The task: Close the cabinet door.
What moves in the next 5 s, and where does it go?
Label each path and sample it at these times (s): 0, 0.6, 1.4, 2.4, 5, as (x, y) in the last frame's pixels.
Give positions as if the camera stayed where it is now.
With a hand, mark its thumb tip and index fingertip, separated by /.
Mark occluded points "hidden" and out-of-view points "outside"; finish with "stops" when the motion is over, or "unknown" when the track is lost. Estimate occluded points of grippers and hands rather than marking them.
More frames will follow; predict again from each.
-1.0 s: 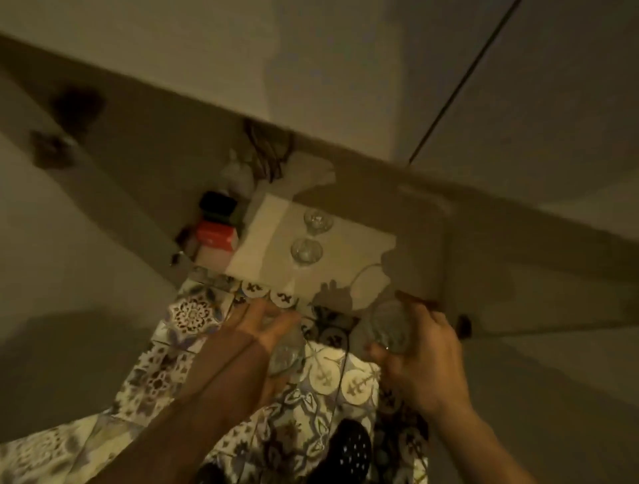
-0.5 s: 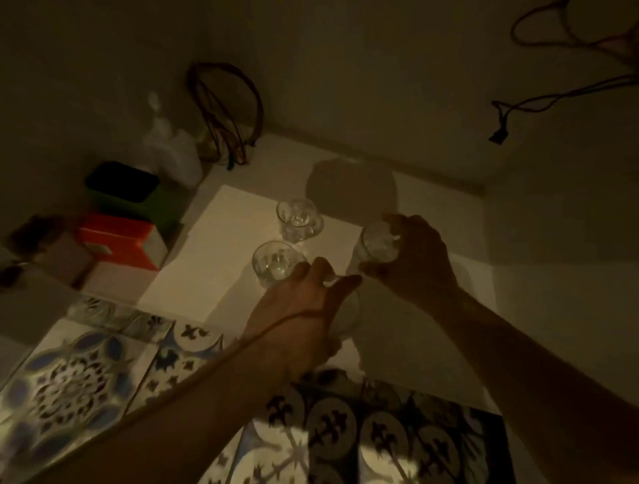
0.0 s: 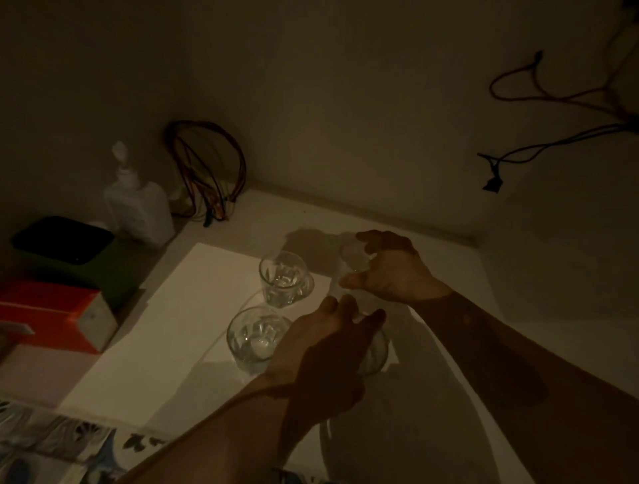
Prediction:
stack of clear glasses: (353, 262) (350, 273) (351, 273) (366, 282) (366, 282)
left hand: (368, 374)/(393, 296) (373, 372)/(388, 293) (368, 375)/(387, 299) (326, 315)/(297, 260) unknown
right hand: (334, 282)/(355, 234) (341, 295)/(348, 242) (334, 291)/(347, 238) (363, 288)/(388, 264) unknown

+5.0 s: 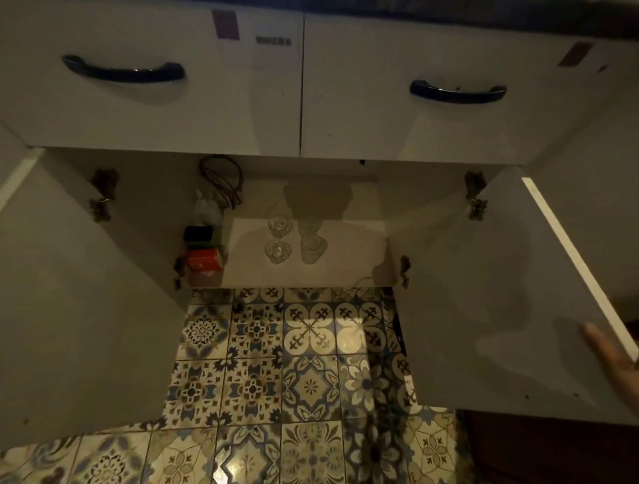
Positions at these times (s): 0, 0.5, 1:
white cabinet door: (85, 309) (132, 254) (187, 189)

